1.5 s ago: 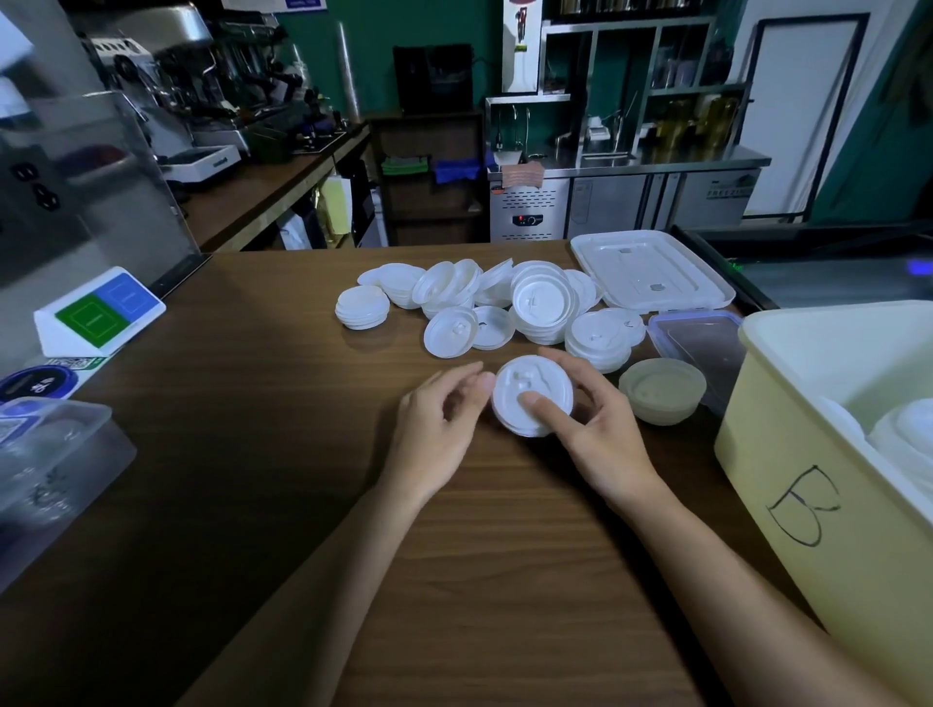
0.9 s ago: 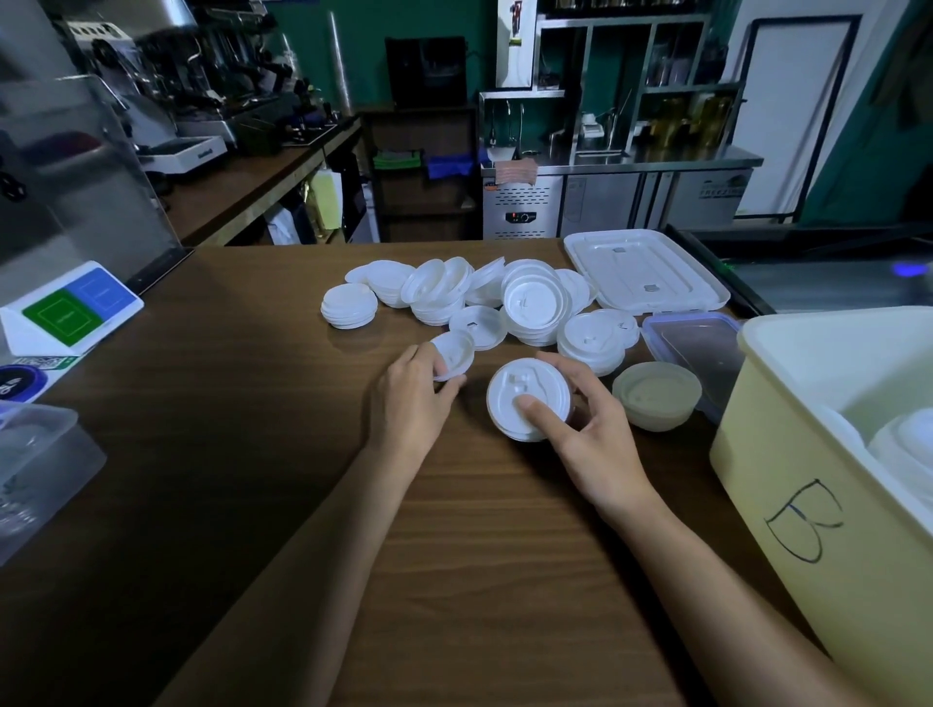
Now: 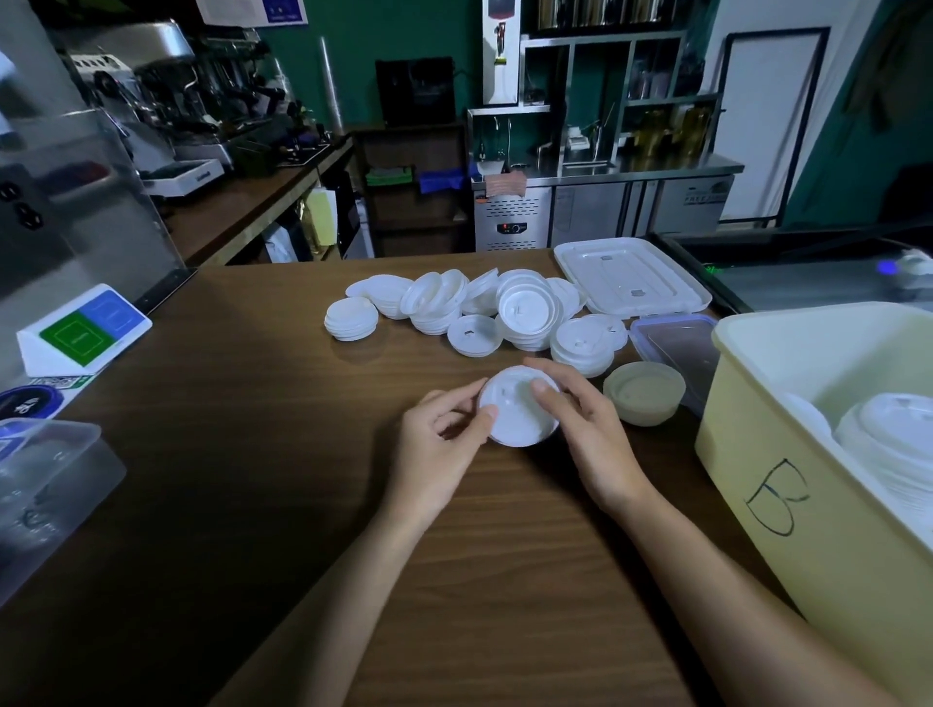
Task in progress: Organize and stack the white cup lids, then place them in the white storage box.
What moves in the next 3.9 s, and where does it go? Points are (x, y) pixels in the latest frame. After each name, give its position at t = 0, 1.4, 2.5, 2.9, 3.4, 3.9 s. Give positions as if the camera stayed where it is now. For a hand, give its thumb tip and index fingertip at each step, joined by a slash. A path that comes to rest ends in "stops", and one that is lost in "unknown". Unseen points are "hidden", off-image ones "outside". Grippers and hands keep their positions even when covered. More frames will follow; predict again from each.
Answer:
stack of white cup lids: (520, 408) (631, 461) (567, 425) (571, 420) (549, 442) (553, 434)
translucent white cup lid: (644, 386) (644, 386) (462, 401) (490, 407) (544, 448) hidden
left hand: (487, 408)/(484, 379) (593, 413)/(615, 394) (481, 434)/(448, 432) (466, 396)/(479, 352) (528, 429)/(518, 400) (542, 423)/(530, 384)
right hand: (536, 378)/(522, 366) (644, 447)/(639, 426) (567, 416)/(569, 388) (569, 419)/(575, 386) (561, 422)/(546, 398) (566, 419)/(558, 390)

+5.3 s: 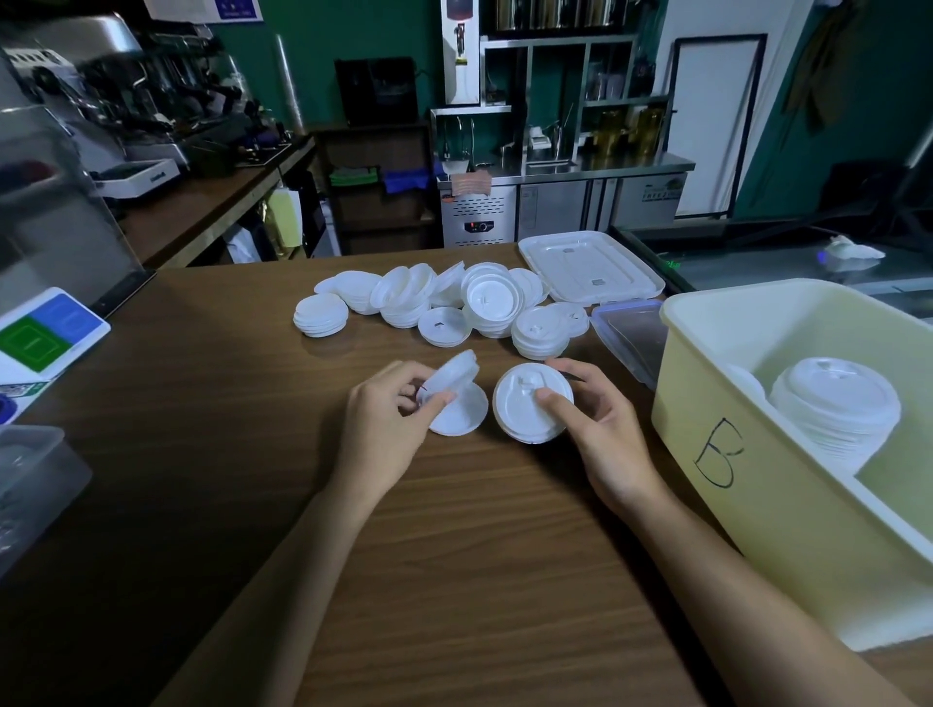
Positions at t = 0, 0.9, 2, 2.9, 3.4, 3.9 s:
translucent white cup lid: (448, 378) (527, 398) hidden hidden hidden hidden
translucent white cup lid: (459, 411) (459, 411) (455, 403) (498, 391) (519, 396) hidden
left hand: (449, 396)/(443, 390) (518, 410)/(495, 383) (456, 433)/(458, 428) (487, 402)/(476, 367) (502, 397)/(480, 387) (506, 405)/(506, 384)
right hand: (541, 390)/(545, 363) (539, 385)/(530, 364) (528, 405)/(540, 364) (554, 389)/(547, 358) (546, 386)/(529, 365) (537, 391)/(528, 365)

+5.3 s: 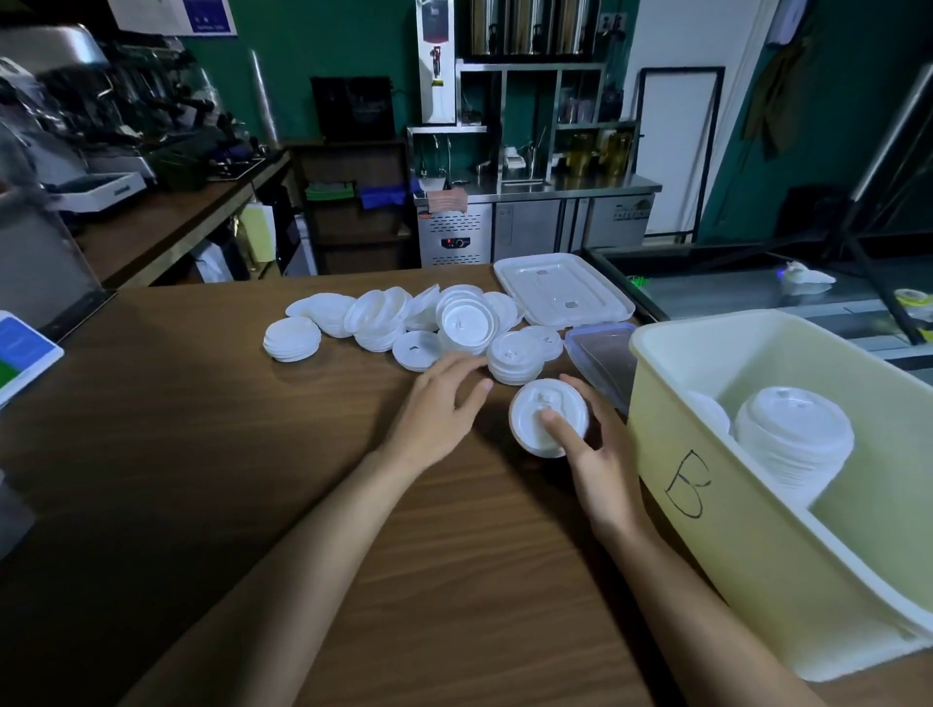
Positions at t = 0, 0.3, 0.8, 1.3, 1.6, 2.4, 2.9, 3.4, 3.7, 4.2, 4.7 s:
stack of white cup lids: (548, 417) (549, 416) (547, 417) (528, 427) (502, 427) (495, 446) (485, 441) (483, 437) (482, 443) (475, 445) (473, 441)
short stack of white cup lids: (516, 356) (520, 355) (474, 394) (417, 455) (402, 436) (469, 429) (472, 434) hidden hidden hidden hidden
left hand: (487, 381)/(489, 357) (527, 378)/(532, 318) (483, 418)/(486, 355) (432, 457)/(427, 407) (427, 451)/(406, 382) (455, 471)/(455, 390) (478, 468)/(459, 390) (463, 426)/(454, 385) (464, 433)/(460, 400) (454, 433)/(450, 401) (441, 420)/(440, 400)
right hand: (543, 410)/(554, 379) (548, 410)/(559, 380) (541, 409)/(554, 380) (522, 418)/(529, 391) (498, 420)/(500, 386) (504, 412)/(474, 400) (510, 404)/(472, 400) (491, 424)/(475, 400) (492, 434)/(473, 403) (484, 427)/(474, 406) (472, 449)/(474, 401)

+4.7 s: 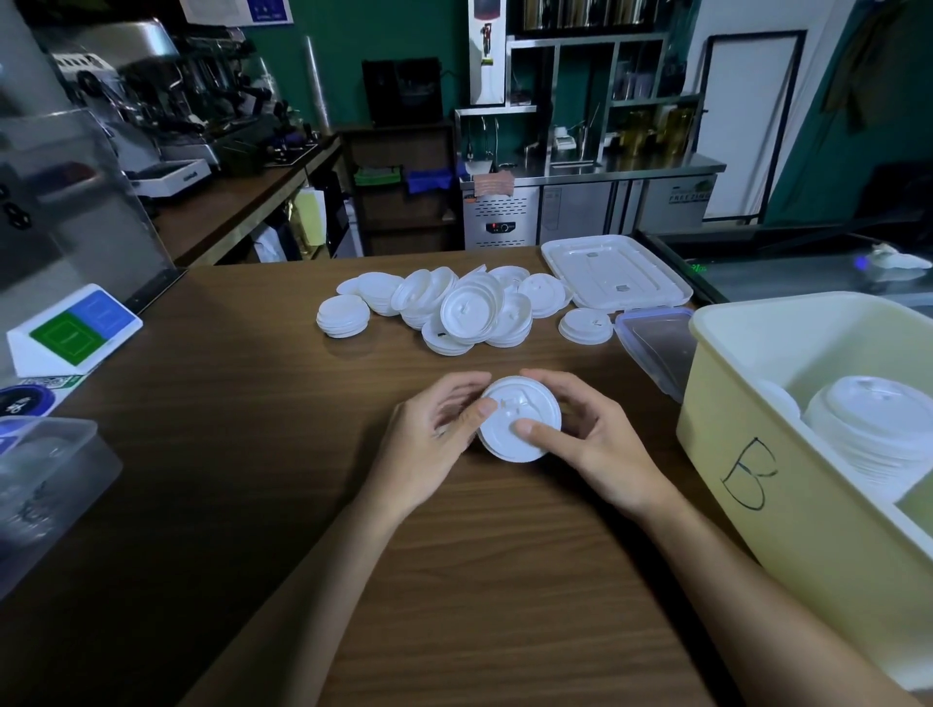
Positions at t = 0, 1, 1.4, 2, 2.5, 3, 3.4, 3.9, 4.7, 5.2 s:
stack of white cup lids: (519, 418) (541, 400) (546, 395) (540, 403) (524, 411) (520, 411) (523, 412) (545, 398) (520, 415) (523, 419)
white cup lid: hidden (443, 410) (454, 381) (487, 416) (521, 411) hidden hidden hidden hidden hidden
white cup lid: hidden hidden (463, 427) (463, 427) (463, 427) (463, 427) (463, 427) (454, 397) (514, 416) hidden
left hand: (487, 396)/(487, 377) (460, 449)/(441, 440) (434, 387)/(436, 381) (473, 407)/(483, 377) (511, 411)/(502, 380) (499, 395)/(500, 379) (499, 404)/(491, 380) (449, 414)/(449, 392) (506, 414)/(499, 376) (516, 412)/(495, 373)
right hand: (518, 427)/(521, 379) (537, 405)/(545, 360) (541, 400)/(551, 353) (558, 404)/(532, 365) (540, 394)/(517, 370) (541, 398)/(523, 369) (526, 412)/(522, 373) (545, 395)/(546, 360) (524, 405)/(514, 376) (536, 401)/(522, 375)

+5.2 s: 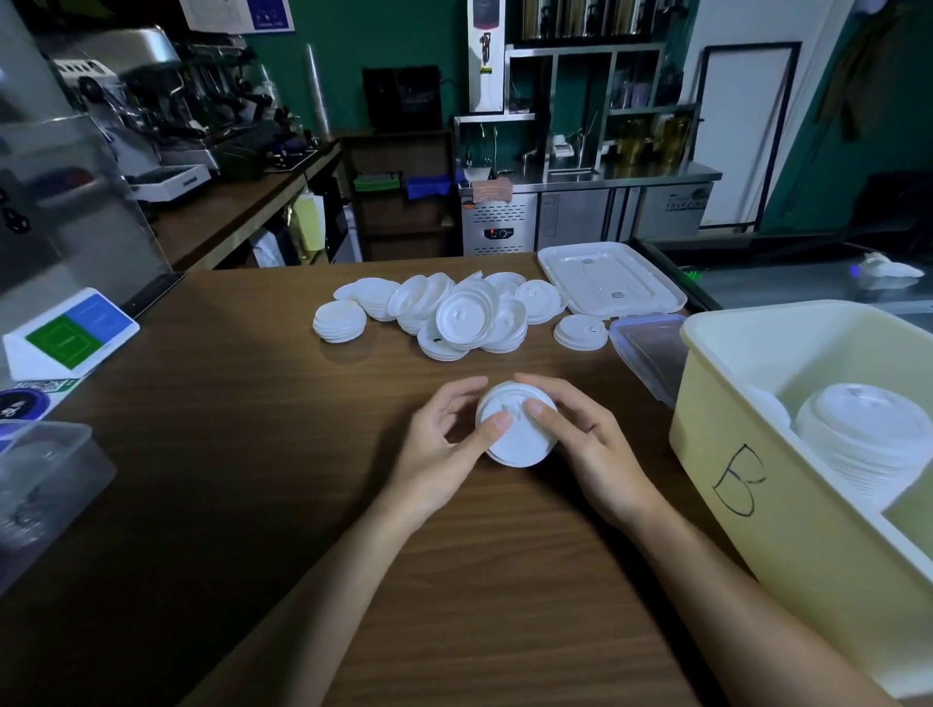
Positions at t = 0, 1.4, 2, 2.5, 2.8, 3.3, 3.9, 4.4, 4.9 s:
stack of white cup lids: (516, 424) (563, 393) (554, 398) (536, 413) (533, 414) (546, 404) (548, 397) (531, 411) (547, 400)
white cup lid: hidden (493, 405) (500, 394) (529, 409) hidden hidden hidden hidden hidden
white cup lid: hidden hidden (483, 445) (483, 445) (478, 434) (470, 418) (465, 383) (527, 411) hidden
left hand: (508, 417)/(489, 379) (503, 438)/(484, 435) (461, 393)/(477, 382) (491, 405)/(498, 383) (504, 411)/(501, 391) (471, 447)/(474, 433) (453, 386)/(446, 376) (498, 407)/(494, 385) (474, 445)/(469, 424)
right hand: (529, 407)/(515, 381) (567, 386)/(569, 360) (549, 391)/(548, 357) (562, 381)/(533, 369) (542, 397)/(529, 371) (546, 390)/(545, 365) (544, 391)/(549, 355) (541, 399)/(528, 369) (542, 398)/(546, 365)

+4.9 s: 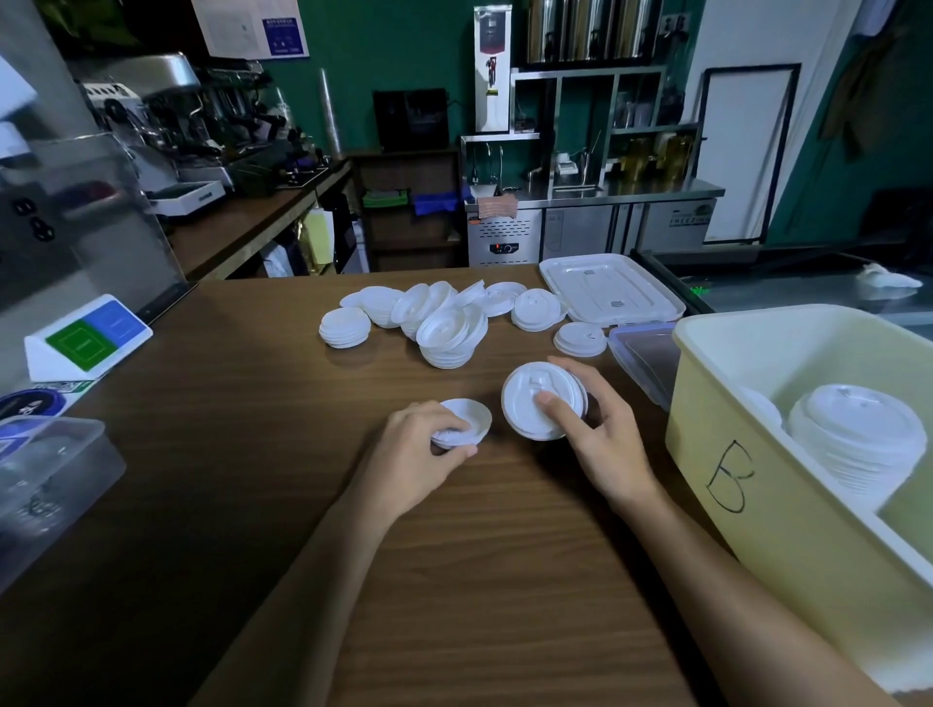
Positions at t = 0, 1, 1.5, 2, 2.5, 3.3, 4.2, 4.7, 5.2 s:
stack of white cup lids: (544, 401) (535, 413) (520, 419) (525, 420) (530, 404) (538, 402) (551, 395) (531, 408) (532, 408)
pile of upturned white cup lids: (450, 335) (450, 335) (450, 335) (450, 335) (450, 335) (457, 344) (461, 381) stops
white cup lid: (461, 421) (499, 410) (521, 416) hidden hidden hidden hidden hidden hidden
white cup lid: hidden hidden hidden hidden (446, 334) (445, 340) (501, 387) (528, 408) hidden
left hand: (473, 446)/(468, 425) (478, 404)/(472, 349) (497, 404)/(486, 373) (501, 406)/(498, 386) (479, 388)/(489, 386) (442, 369)/(451, 355) (482, 401)/(472, 381) (493, 405)/(485, 408) (479, 404)/(469, 392)
right hand: (539, 398)/(543, 366) (541, 392)/(524, 370) (515, 414)/(509, 377) (536, 394)/(521, 386) (525, 402)/(534, 373) (532, 395)/(546, 367) (543, 391)/(550, 359) (533, 402)/(533, 372) (528, 411)/(538, 375)

